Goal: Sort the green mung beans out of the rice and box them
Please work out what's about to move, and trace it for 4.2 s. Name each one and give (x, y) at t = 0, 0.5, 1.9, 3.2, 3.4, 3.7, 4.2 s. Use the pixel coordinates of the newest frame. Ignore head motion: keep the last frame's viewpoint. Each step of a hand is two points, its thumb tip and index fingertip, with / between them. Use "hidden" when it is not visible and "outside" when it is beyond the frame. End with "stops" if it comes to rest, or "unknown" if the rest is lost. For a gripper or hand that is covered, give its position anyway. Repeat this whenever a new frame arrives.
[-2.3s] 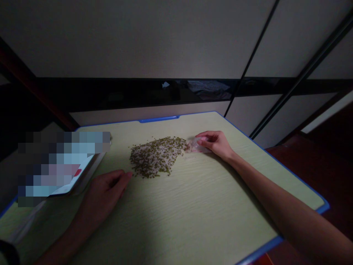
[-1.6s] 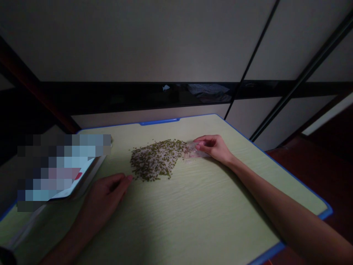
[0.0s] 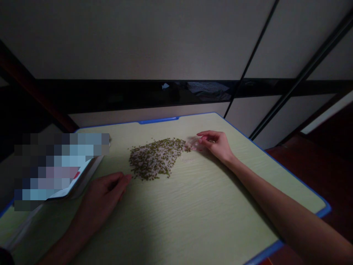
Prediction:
clear pink plastic protractor: (195, 144) (192, 145) (190, 147) (190, 147) (190, 147) (190, 148) (185, 148)
right hand: (198, 141)/(195, 137) (195, 141)/(193, 138) (195, 144)/(192, 141) (194, 145)/(190, 141) (193, 145)/(189, 141) (192, 147)/(188, 142) (189, 147)/(185, 142)

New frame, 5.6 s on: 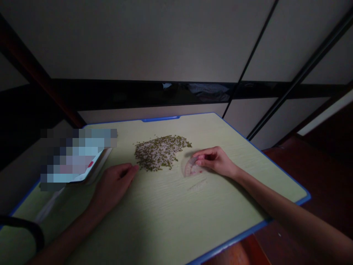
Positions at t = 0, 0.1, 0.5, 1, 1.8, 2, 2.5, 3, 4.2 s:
clear pink plastic protractor: (194, 166) (192, 158) (180, 164) (206, 211) (219, 181) (222, 194) (233, 220) (235, 218) (199, 134)
small batch of white rice grains: (197, 185) (197, 185) (197, 185) (197, 185) (197, 185) (224, 217) (236, 239) (231, 259) hidden
right hand: (196, 164)/(191, 159) (195, 156)/(191, 152) (180, 162)/(175, 159) (203, 204)/(193, 203) (223, 178)/(217, 171) (225, 191)/(218, 185) (232, 213)/(224, 205) (236, 212)/(227, 204) (203, 129)/(202, 127)

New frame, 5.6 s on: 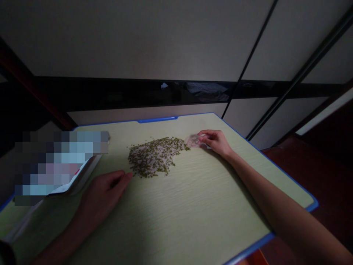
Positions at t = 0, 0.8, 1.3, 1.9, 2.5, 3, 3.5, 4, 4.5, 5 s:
clear pink plastic protractor: (195, 141) (194, 145) (184, 155) (180, 162) (170, 182) (209, 159) (197, 183) (179, 198) (168, 216) (163, 234)
small batch of green mung beans: hidden hidden (184, 164) (185, 171) (182, 187) (185, 186) (186, 187) (174, 202) (160, 216) (146, 232)
right hand: (199, 138)/(197, 137) (194, 143)/(194, 141) (186, 155)/(190, 152) (183, 161)/(184, 157) (173, 176)/(176, 172) (213, 158)/(216, 158) (199, 177)/(206, 179) (181, 188)/(189, 190) (171, 204)/(180, 208) (166, 219)/(177, 222)

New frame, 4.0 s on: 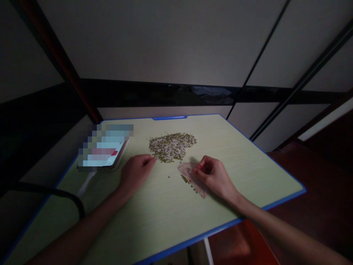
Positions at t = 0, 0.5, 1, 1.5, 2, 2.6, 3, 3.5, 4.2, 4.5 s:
clear pink plastic protractor: (192, 177) (184, 188) (182, 199) (169, 166) (161, 181) (164, 213) (167, 228) (168, 236) stops
small batch of green mung beans: (187, 182) (177, 190) (168, 199) (168, 199) (168, 199) (171, 224) (175, 240) (175, 248) (170, 252) (171, 252)
right hand: (194, 170)/(201, 172) (186, 181)/(194, 183) (184, 189)/(192, 191) (176, 162)/(175, 160) (163, 177)/(160, 174) (166, 206)/(163, 201) (169, 220)/(166, 217) (170, 226)/(167, 223) (169, 228)/(168, 224) (168, 229)/(165, 223)

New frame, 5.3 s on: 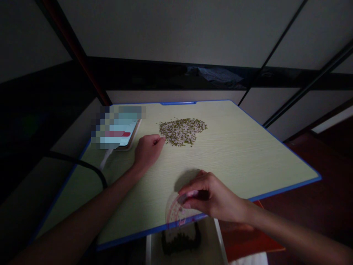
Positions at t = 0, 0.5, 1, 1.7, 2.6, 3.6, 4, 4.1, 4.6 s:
clear pink plastic protractor: (180, 211) (180, 211) (180, 211) (218, 113) (242, 99) (213, 120) (212, 122) stops
right hand: (182, 208)/(178, 204) (183, 209)/(178, 204) (182, 207)/(178, 202) (221, 109)/(220, 109) (244, 100)/(239, 104) (217, 120)/(216, 122) (216, 121)/(216, 123) (216, 122)/(215, 123) (215, 124)/(213, 122)

